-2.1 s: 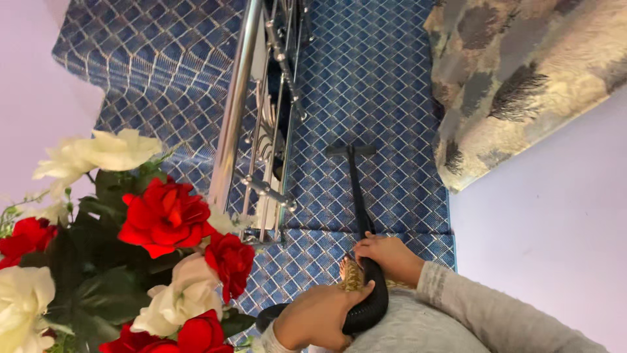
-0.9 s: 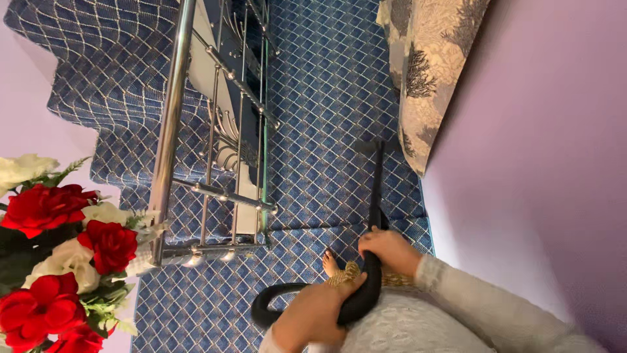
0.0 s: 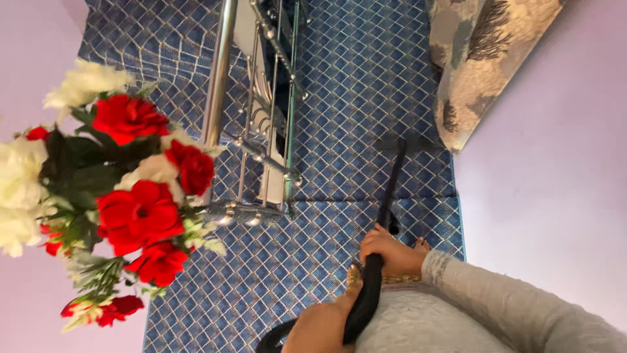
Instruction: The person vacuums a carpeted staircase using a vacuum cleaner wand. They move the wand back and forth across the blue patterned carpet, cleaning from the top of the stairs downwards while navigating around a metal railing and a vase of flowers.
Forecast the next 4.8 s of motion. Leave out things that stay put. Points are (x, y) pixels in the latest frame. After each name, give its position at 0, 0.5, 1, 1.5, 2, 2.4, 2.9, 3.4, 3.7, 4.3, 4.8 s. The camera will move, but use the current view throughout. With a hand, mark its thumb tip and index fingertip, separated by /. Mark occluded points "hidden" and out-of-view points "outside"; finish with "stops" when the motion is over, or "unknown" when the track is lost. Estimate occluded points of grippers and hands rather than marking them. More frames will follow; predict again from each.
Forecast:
black vacuum wand with hose: (385, 208) (335, 242) (322, 258) (333, 290) (342, 338) outside outside outside outside outside outside
left hand: (338, 331)/(355, 278) outside/(322, 322) outside/(315, 351) outside outside outside outside outside outside outside outside
right hand: (368, 271)/(365, 266) (330, 310)/(326, 302) (321, 334)/(317, 329) outside outside outside outside outside outside outside outside

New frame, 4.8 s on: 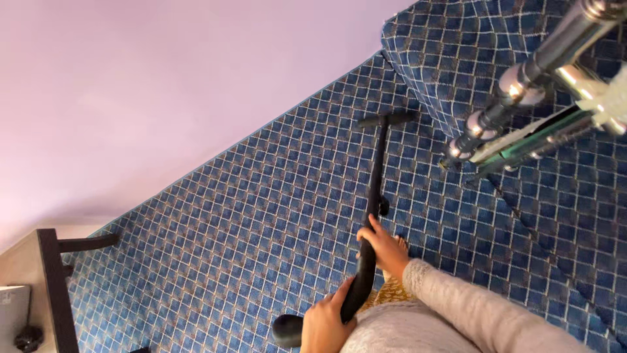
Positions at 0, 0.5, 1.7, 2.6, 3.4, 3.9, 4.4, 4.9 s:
black vacuum wand with hose: (373, 198) (360, 172) (311, 124) (342, 225) (319, 257) (323, 284) (367, 294) (438, 329)
left hand: (353, 322)/(349, 276) (343, 288)/(337, 245) (231, 185)/(264, 176) (258, 309)/(298, 293) (215, 309)/(254, 304) (223, 311)/(261, 321) (261, 315)/(300, 314) (322, 350)/(366, 351)
right hand: (357, 254)/(360, 240) (350, 228)/(348, 217) (288, 180)/(290, 165) (323, 262)/(321, 259) (296, 281)/(293, 275) (303, 300)/(300, 291) (331, 305)/(333, 295) (386, 329)/(390, 324)

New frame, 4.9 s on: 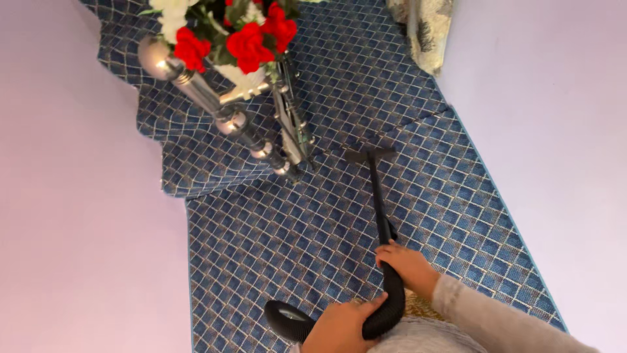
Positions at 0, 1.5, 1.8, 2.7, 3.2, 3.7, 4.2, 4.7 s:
black vacuum wand with hose: (382, 224) (418, 190) (425, 181) (426, 195) (397, 218) (364, 234) (313, 297) (259, 352)
left hand: (377, 340)/(385, 292) (379, 277)/(411, 250) (400, 269)/(421, 233) (389, 282)/(396, 242) (374, 336)/(363, 289) outside/(351, 323) outside outside
right hand: (389, 270)/(382, 264) (416, 238)/(410, 227) (421, 221)/(414, 210) (406, 239)/(399, 225) (382, 271)/(375, 261) (363, 298)/(356, 293) outside outside

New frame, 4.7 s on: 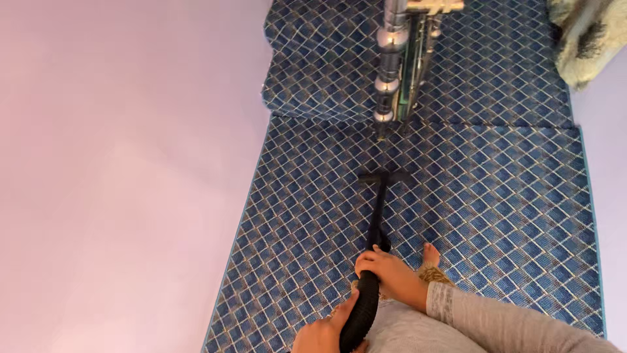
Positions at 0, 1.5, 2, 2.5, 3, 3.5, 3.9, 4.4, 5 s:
black vacuum wand with hose: (374, 233) (308, 150) (281, 173) (258, 202) (268, 211) (310, 224) (319, 230) (318, 241) (322, 259)
left hand: (362, 345)/(353, 291) (343, 213)/(315, 199) (319, 238)/(293, 225) (272, 287)/(262, 259) (274, 299)/(278, 267) (331, 326)/(323, 281) (308, 323)/(303, 297) (314, 335)/(302, 313) (298, 344)/(299, 330)
right hand: (363, 281)/(360, 276) (316, 192)/(318, 189) (294, 214)/(296, 210) (277, 246)/(274, 243) (288, 250)/(284, 249) (324, 264)/(321, 262) (327, 270)/(323, 267) (326, 281)/(319, 276) (334, 304)/(326, 297)

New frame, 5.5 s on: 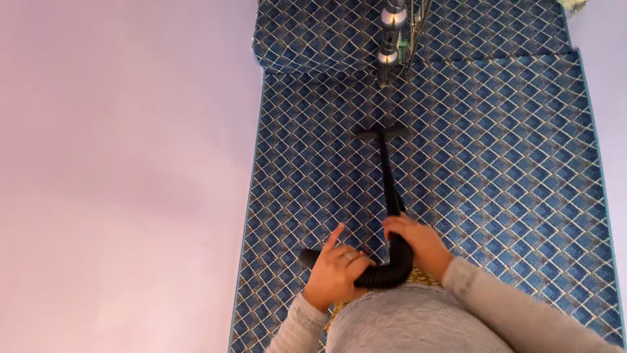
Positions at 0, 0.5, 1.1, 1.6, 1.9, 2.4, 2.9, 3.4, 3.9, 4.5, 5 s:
black vacuum wand with hose: (391, 196) (441, 197) (546, 236) (576, 240) (575, 223) (568, 157) (586, 101) (626, 116) outside outside (567, 240)
left hand: (364, 282)/(367, 263) (412, 285)/(415, 264) (503, 318)/(514, 304) (528, 331)/(541, 313) (526, 311)/(534, 298) (532, 237)/(532, 224) (560, 172)/(555, 146) (577, 190)/(585, 169) (622, 278)/outside outside (531, 334)/(530, 321)
right hand: (395, 242)/(387, 234) (437, 245)/(433, 236) (524, 282)/(520, 272) (544, 284)/(540, 277) (550, 271)/(543, 260) (538, 209)/(537, 201) (554, 150)/(553, 142) (592, 168)/(593, 156) (616, 248)/(619, 242) (604, 304)/(609, 302) (538, 298)/(543, 291)

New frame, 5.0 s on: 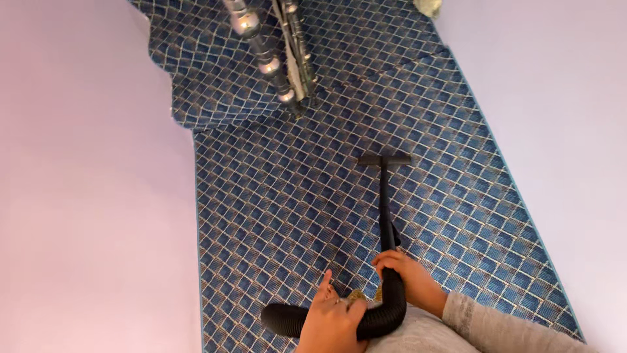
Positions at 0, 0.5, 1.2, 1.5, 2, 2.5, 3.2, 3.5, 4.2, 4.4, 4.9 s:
black vacuum wand with hose: (386, 227) (323, 246) (307, 257) (310, 252) (302, 282) (278, 317) outside outside (191, 294) (183, 295) (164, 316)
left hand: (357, 320)/(356, 309) (297, 345)/(291, 330) outside/(269, 352) outside/(280, 344) outside outside outside outside outside outside outside
right hand: (385, 284)/(384, 276) (329, 296)/(326, 292) (312, 274)/(320, 268) (310, 269)/(316, 270) (307, 304)/(310, 288) (293, 344)/(301, 303) outside outside (209, 324)/(224, 293) (201, 329)/(216, 297) (185, 341)/(193, 325)

